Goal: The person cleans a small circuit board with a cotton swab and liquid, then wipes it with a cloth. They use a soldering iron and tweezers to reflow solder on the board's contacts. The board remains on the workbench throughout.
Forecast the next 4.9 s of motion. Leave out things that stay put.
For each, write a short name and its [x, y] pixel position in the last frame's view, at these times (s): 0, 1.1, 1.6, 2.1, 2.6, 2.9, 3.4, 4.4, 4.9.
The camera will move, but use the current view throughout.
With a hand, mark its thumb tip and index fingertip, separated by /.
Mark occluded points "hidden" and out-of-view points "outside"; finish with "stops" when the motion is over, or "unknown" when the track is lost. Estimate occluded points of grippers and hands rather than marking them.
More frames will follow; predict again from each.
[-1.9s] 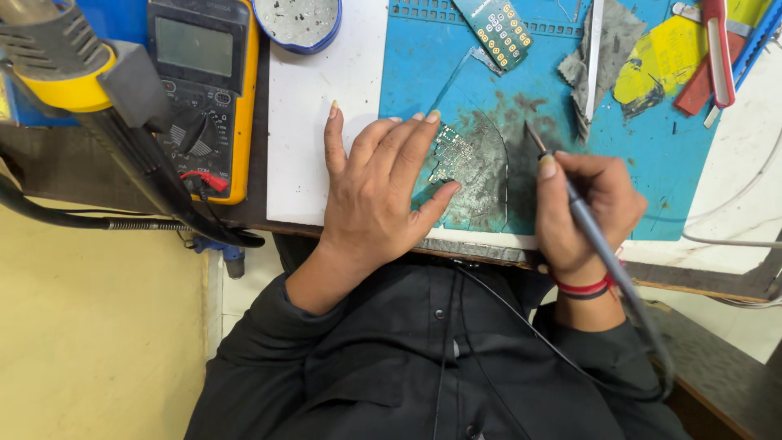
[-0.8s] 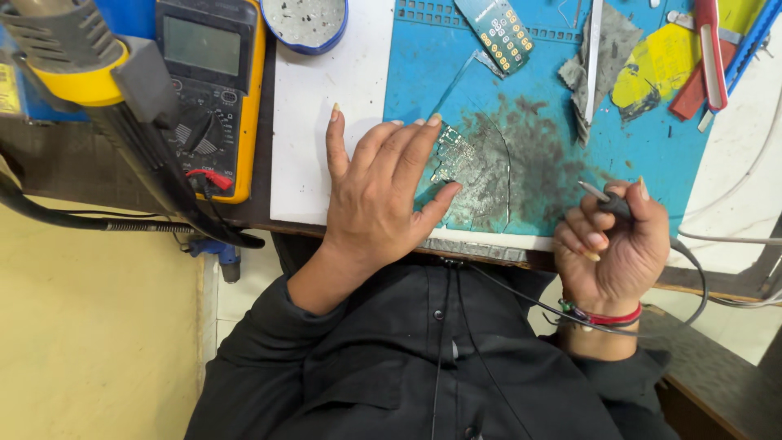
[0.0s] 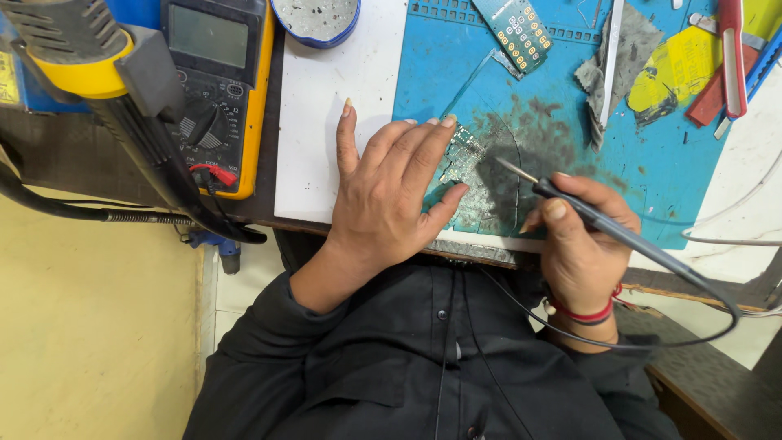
grey soldering iron: [599, 221] [550, 250] [547, 250] [547, 249] [546, 249] [547, 250] [550, 243] [601, 135] [604, 128]
small green circuit board: [459, 152] [459, 146] [458, 145] [458, 144] [457, 144] [458, 144] [458, 142] [418, 160] [400, 141]
metal tweezers: [611, 61] [611, 61] [611, 61] [611, 61] [611, 61] [611, 61] [611, 61] [607, 36] [623, 42]
grey cloth: [618, 60] [618, 60] [618, 60] [618, 60] [618, 60] [618, 60] [618, 60] [624, 45] [622, 55]
green phone keypad membrane: [517, 32] [517, 32] [517, 32] [517, 32] [517, 32] [517, 32] [517, 32] [495, 39] [482, 44]
left hand: [462, 188]/[447, 118] [449, 185]/[441, 165] [449, 184]/[442, 164] [448, 185]/[441, 164] [448, 183]/[441, 163] [448, 183]/[441, 163] [449, 182]/[438, 162] [415, 184]/[387, 149] [400, 169]/[360, 141]
right hand: [555, 204]/[561, 181] [491, 200]/[500, 192] [489, 201]/[498, 192] [488, 200]/[497, 190] [487, 200]/[496, 190] [488, 200]/[496, 190] [496, 195]/[505, 185] [619, 99]/[631, 75] [629, 104]/[642, 79]

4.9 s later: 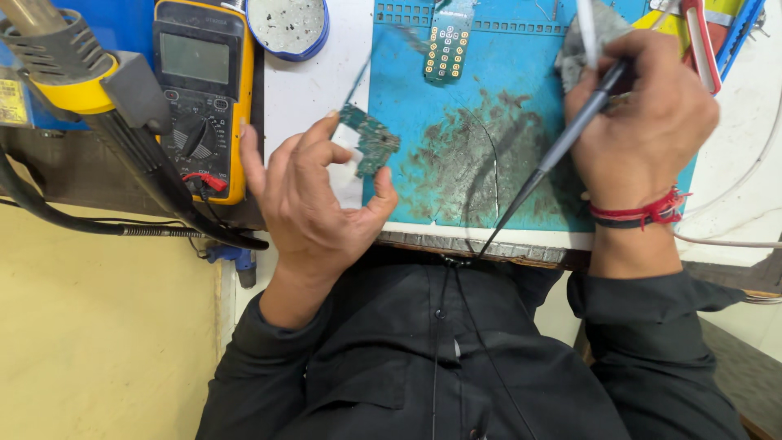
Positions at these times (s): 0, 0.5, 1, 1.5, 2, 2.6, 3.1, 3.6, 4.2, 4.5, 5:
grey soldering iron: [584, 117] [691, 113] [679, 130] outside [632, 162] [637, 153] [571, 180] [561, 181] [564, 179] [577, 172] [597, 166]
small green circuit board: [371, 139] [406, 138] [444, 137] stops
metal tweezers: [588, 31] [678, 12] [720, 37] [722, 72] [625, 125] [323, 27] hidden hidden hidden hidden [371, 155]
grey cloth: [591, 44] [606, 47] [593, 71] [558, 90] [526, 10] stops
left hand: [386, 170]/[343, 144] [513, 160]/[510, 82] [576, 135]/[577, 114] [538, 128]/[533, 124] [547, 137]/[549, 72] [359, 60]/[351, 37] outside/[272, 38] outside/[266, 51] outside/[268, 48] outside/[266, 25] [419, 151]/[414, 143]
right hand: [607, 91]/[614, 65] [654, 64]/[720, 45] [642, 105]/[705, 84] outside/[772, 41] [585, 125]/[653, 115] [622, 135]/[634, 97] [530, 164]/[556, 117] [512, 167]/[541, 121] [517, 159]/[545, 122] [542, 169]/[571, 110] [543, 130]/[565, 113]

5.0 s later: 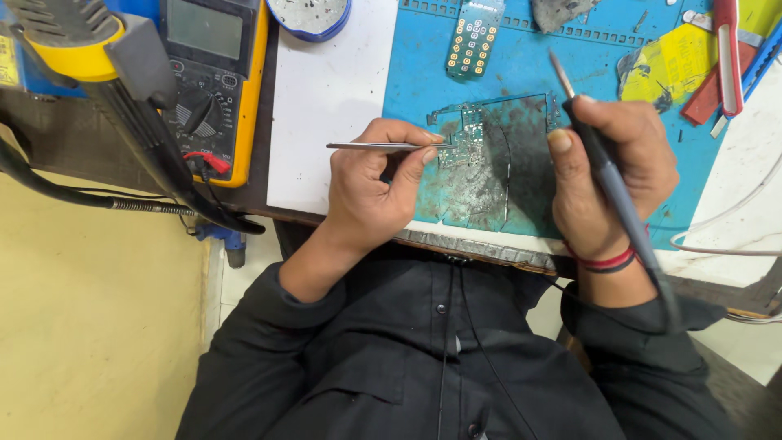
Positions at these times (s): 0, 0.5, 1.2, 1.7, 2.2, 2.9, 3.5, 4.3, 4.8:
grey soldering iron: [608, 177] [557, 231] [532, 241] [531, 241] [532, 240] [529, 240] [510, 201] [543, 195] [553, 233]
metal tweezers: [381, 147] [399, 148] [400, 153] [401, 154] [400, 154] [401, 152] [377, 145] [385, 145] [404, 153]
right hand: [558, 136]/[581, 120] [514, 193]/[525, 187] [491, 197]/[503, 193] [490, 198]/[503, 194] [488, 197]/[500, 195] [487, 199]/[499, 194] [462, 172]/[508, 133] [513, 166]/[547, 135] [506, 191]/[516, 190]

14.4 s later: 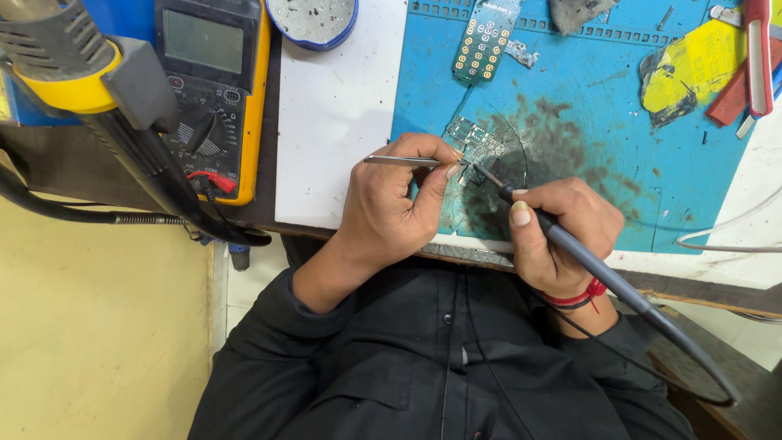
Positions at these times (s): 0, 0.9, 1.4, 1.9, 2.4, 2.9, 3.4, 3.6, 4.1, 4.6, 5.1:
grey soldering iron: [563, 240] [565, 239] [527, 200] [511, 203] [498, 204] [502, 207] [500, 209] [500, 210] [560, 203] [572, 212] [587, 231]
small green circuit board: [472, 148] [472, 148] [473, 149] [465, 168] [467, 172] [471, 164] [470, 163] [471, 163] [479, 163] stops
metal tweezers: [412, 161] [412, 161] [404, 161] [371, 155] [360, 150] [237, 20] [251, 16] [238, 19] [262, 73] [395, 154] [416, 170]
left hand: [450, 166]/[447, 155] [451, 165]/[448, 154] [447, 162]/[441, 152] [425, 152]/[412, 142] [409, 145]/[395, 130] outside outside outside [337, 51]/[322, 47] [443, 147]/[435, 142] [453, 164]/[453, 158]
right hand: [519, 196]/[527, 195] [521, 198]/[526, 198] [471, 182]/[521, 140] [484, 183]/[506, 138] [458, 184]/[487, 140] [464, 184]/[488, 149] [461, 189]/[485, 153] [460, 191]/[485, 153] [530, 178]/[568, 145] [541, 181]/[562, 159] [547, 191]/[548, 188]

